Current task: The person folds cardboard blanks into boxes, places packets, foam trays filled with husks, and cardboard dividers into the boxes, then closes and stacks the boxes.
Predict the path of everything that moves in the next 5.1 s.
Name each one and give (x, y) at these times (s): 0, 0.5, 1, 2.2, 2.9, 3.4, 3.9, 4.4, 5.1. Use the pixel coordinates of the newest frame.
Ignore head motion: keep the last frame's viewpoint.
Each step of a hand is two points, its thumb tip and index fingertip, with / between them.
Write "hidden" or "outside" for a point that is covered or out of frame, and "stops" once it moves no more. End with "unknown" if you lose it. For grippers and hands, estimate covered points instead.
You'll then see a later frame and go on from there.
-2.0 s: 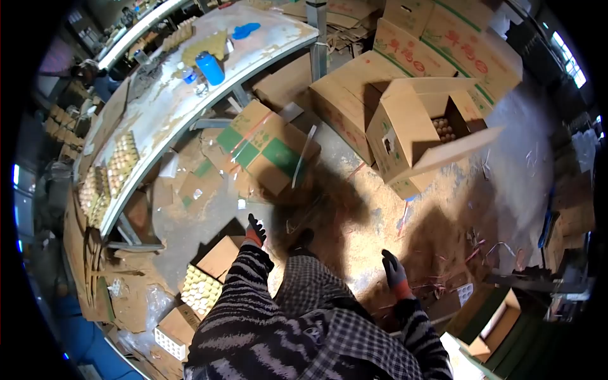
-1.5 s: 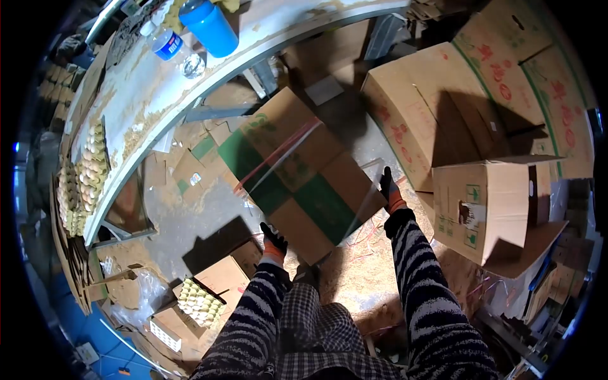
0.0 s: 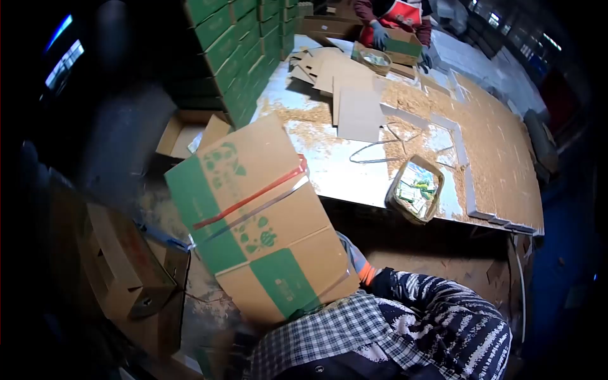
bundle of flat green and brown box blanks: (261, 223) (318, 176) hidden (380, 191) stops
red plastic strap: (252, 198) (252, 198) (320, 147) hidden hidden hidden hidden hidden hidden
green and brown cardboard box: hidden hidden hidden (357, 157) (377, 150) (375, 137) (375, 154) (383, 140) (382, 138)
right hand: (337, 248)/(330, 235) (370, 198)/(367, 181) (362, 157)/(360, 148) (367, 160)/(381, 139) (432, 96)/(438, 77) (437, 88)/(439, 72) (435, 115)/(443, 99) (451, 99)/(459, 91) (422, 114)/(418, 102)

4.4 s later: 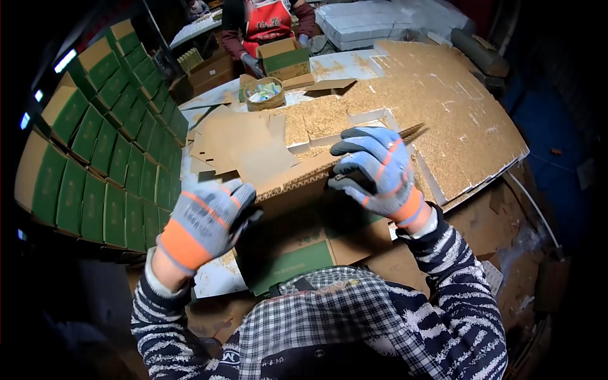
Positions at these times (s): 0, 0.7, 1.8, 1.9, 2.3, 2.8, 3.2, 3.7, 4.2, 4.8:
green and brown cardboard box: (304, 209) (304, 200) (294, 199) (295, 197) (298, 200) (310, 195) (301, 185) (306, 187) (312, 200) (312, 200)
white foam tray of husks: (451, 176) (451, 176) (451, 176) (446, 175) (449, 169) (365, 114) (293, 172) (303, 186) (303, 186) hidden
cardboard divider sheet: (264, 161) (264, 161) (264, 161) (264, 161) (264, 161) (264, 161) (264, 161) (264, 161) (252, 152) (304, 171)
small printed packet: hidden hidden hidden hidden hidden hidden hidden hidden (395, 183) (427, 108)
left hand: (254, 218)/(247, 199) (280, 198)/(288, 182) (285, 242)/(289, 222) (289, 230)/(292, 218) (252, 183)/(251, 163) (254, 183)/(246, 162) (245, 197)/(229, 167) (244, 187)/(227, 163) (226, 164)/(207, 161) (228, 165)/(230, 160)
right hand: (339, 186)/(345, 170) (308, 229)/(298, 209) (434, 178)/(448, 176) (451, 184)/(467, 195) (461, 183)/(474, 179) (424, 127)/(418, 96) (329, 163)/(337, 157) (385, 151)/(387, 142) (382, 190)/(383, 189) (416, 115)/(415, 106)

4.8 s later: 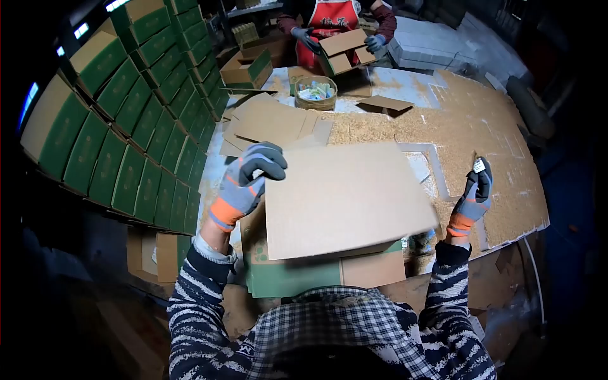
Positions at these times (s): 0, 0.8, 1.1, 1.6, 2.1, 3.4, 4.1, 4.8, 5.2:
green and brown cardboard box: (318, 255) (338, 219) (327, 219) (202, 249) (135, 276) (141, 255) stops
cardboard divider sheet: (344, 199) (335, 216) (335, 216) (335, 216) (335, 216) (335, 216) hidden hidden hidden
small printed packet: (478, 165) (365, 228) (365, 228) (365, 228) (365, 228) hidden hidden hidden hidden
green and brown cardboard box: hidden hidden hidden hidden (209, 258) (301, 250) (352, 260) (358, 230) (326, 202)
left hand: (267, 176)/(272, 173) (286, 218)/(279, 198) (293, 220)/(281, 205) (134, 281)/(123, 275) (150, 275)/(149, 268) (272, 231)/(262, 208) (251, 184)/(244, 186) (234, 194)/(236, 175) (287, 231)/(294, 194)
right hand: (470, 176)/(472, 167) (395, 205)/(397, 180) (370, 216)/(373, 196) (251, 235)/(262, 199) (157, 272)/(170, 239) (280, 281)/(277, 248) (397, 276)/(395, 274) (361, 237)/(343, 207) (337, 249)/(330, 240)

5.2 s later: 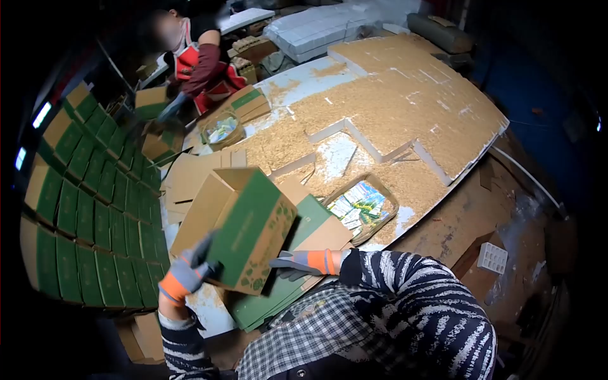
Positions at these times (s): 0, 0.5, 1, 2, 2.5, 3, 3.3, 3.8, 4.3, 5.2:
green and brown cardboard box: (237, 228) (262, 223) (249, 232) (251, 237) (254, 241) (254, 241) (254, 241) (254, 241) (254, 241) (236, 275)
white foam tray of husks: (382, 131) (382, 132) (364, 131) (251, 234) (266, 246) (266, 246) (266, 246) hidden hidden hidden
cardboard divider sheet: (230, 196) (230, 196) (230, 196) (230, 196) (230, 196) (234, 202) (204, 199) (258, 246) (272, 239) (272, 239)
small printed packet: hidden hidden hidden hidden hidden (364, 209) (365, 201) (262, 203) (286, 233) (286, 233)
left hand: (214, 266)/(210, 233) (230, 253)/(230, 242) (203, 249)/(190, 230) (200, 263)/(182, 236) (203, 222)/(195, 213) (213, 209)/(207, 198) (172, 204)/(173, 196) (206, 244)/(212, 236) (203, 273)/(195, 258) (209, 297)/(199, 285)
right hand: (276, 261)/(273, 255) (379, 147)/(391, 154) (387, 139)/(389, 138) (277, 219)/(276, 211) (354, 206)/(353, 202) (356, 203)/(355, 200) (357, 194)/(357, 193) (258, 227)/(246, 223) (301, 195)/(290, 172) (249, 253)/(247, 226)

